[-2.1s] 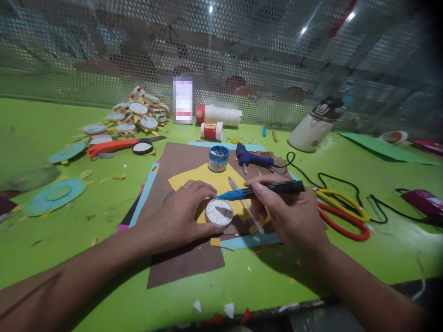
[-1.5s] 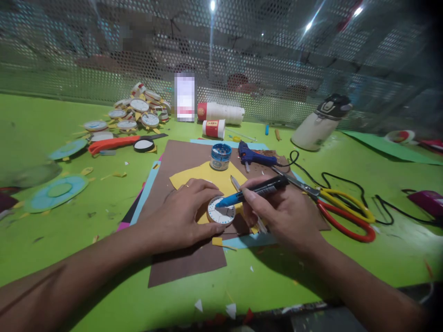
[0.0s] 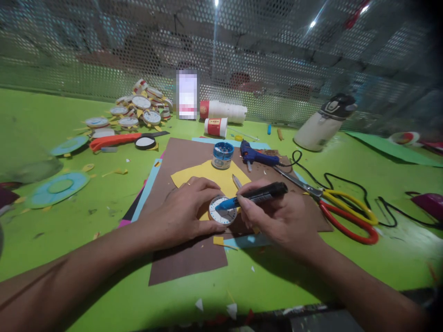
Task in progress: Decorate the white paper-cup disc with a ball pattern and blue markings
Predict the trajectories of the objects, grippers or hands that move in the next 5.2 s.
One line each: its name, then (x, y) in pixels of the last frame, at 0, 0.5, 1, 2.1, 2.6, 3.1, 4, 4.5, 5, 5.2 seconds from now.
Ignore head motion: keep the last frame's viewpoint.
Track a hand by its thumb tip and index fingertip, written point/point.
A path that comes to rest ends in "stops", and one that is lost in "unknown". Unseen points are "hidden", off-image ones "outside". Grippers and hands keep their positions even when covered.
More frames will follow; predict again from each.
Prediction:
black marker with blue tip: (252, 197) (257, 195) (254, 195) (243, 135) (233, 138) (235, 136) (270, 174) (263, 186) (271, 181) (268, 190)
right hand: (237, 200)/(238, 201) (243, 196)/(243, 197) (239, 197)/(241, 198) (236, 128)/(235, 138) (221, 138)/(225, 137) (226, 133)/(229, 132) (276, 149)/(280, 176) (267, 163)/(267, 189) (266, 165)/(266, 180) (261, 177)/(262, 188)

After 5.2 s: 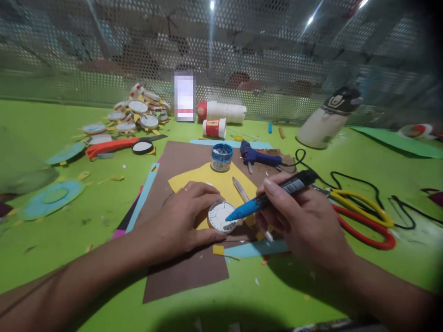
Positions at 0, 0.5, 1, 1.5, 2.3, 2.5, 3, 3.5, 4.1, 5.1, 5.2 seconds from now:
black marker with blue tip: (270, 196) (261, 201) (256, 202) (255, 204) (255, 201) (256, 201) (255, 200) (265, 197) (259, 199) (255, 200) (255, 200)
right hand: (262, 182)/(263, 193) (247, 195)/(250, 205) (242, 198)/(245, 205) (241, 204)/(243, 207) (242, 198)/(246, 203) (242, 198)/(245, 204) (239, 198)/(244, 204) (249, 191)/(253, 200) (245, 194)/(248, 201) (241, 200)/(243, 203) (240, 199)/(243, 203)

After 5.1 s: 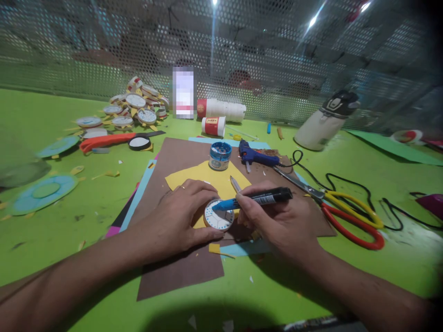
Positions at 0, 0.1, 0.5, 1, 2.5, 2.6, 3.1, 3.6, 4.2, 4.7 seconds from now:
black marker with blue tip: (252, 199) (252, 199) (250, 198) (269, 196) (229, 140) (232, 138) (282, 170) (248, 194) stops
right hand: (238, 198)/(240, 202) (237, 198)/(240, 202) (235, 193)/(239, 200) (256, 184)/(256, 194) (221, 139)/(227, 146) (222, 138)/(230, 147) (277, 154)/(271, 171) (235, 189)/(240, 195) (233, 189)/(237, 197) (231, 189)/(242, 214)

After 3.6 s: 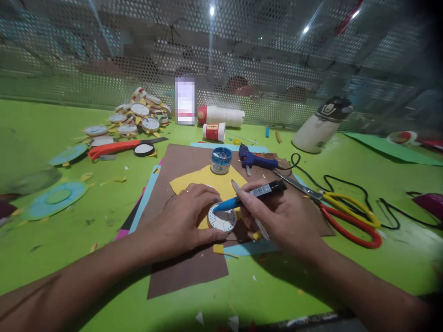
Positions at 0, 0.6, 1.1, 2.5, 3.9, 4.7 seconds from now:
black marker with blue tip: (249, 196) (248, 196) (247, 194) (249, 195) (252, 197) (260, 192)
right hand: (237, 191)/(242, 197) (235, 192)/(239, 199) (233, 192)/(245, 215) (235, 192)/(242, 211) (235, 194)/(244, 217) (246, 184)/(252, 211)

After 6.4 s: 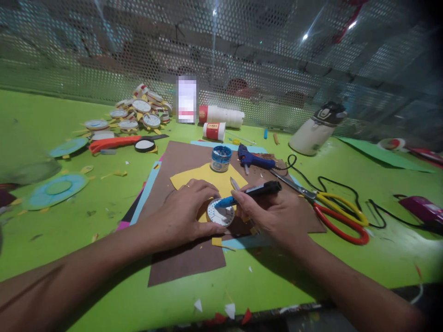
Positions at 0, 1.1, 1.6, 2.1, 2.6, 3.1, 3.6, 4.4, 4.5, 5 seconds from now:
black marker with blue tip: (248, 195) (248, 196) (249, 196) (258, 193) (254, 197) (252, 199) (264, 192) (269, 186) (271, 187) (254, 134)
right hand: (234, 194)/(237, 204) (236, 195)/(237, 202) (234, 192)/(242, 214) (246, 184)/(250, 194) (243, 195)/(243, 198) (239, 198)/(240, 201) (247, 188)/(250, 196) (258, 185)/(254, 182) (261, 184)/(256, 180) (247, 128)/(250, 147)

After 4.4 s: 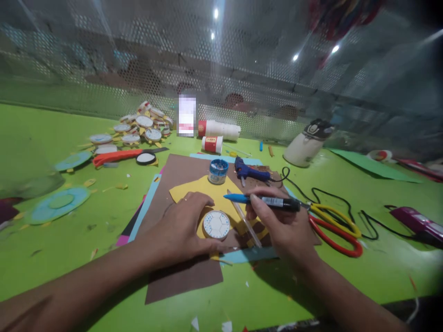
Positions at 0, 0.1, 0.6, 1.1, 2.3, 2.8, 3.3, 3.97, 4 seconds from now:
black marker with blue tip: (262, 201) (264, 202) (247, 151) (231, 156) (258, 199) (246, 209) (243, 210) (247, 209) (251, 206)
left hand: (223, 246)/(213, 211) (220, 244)/(216, 212) (216, 241)/(220, 219) (217, 241)/(220, 219) (220, 244)/(217, 215) (224, 245)/(216, 220) stops
right hand: (252, 200)/(248, 196) (255, 199)/(250, 194) (241, 146)/(244, 164) (220, 159)/(228, 168) (250, 195)/(252, 199) (229, 214)/(233, 210) (227, 215)/(230, 211) (232, 210)/(236, 209) (234, 209)/(238, 207)

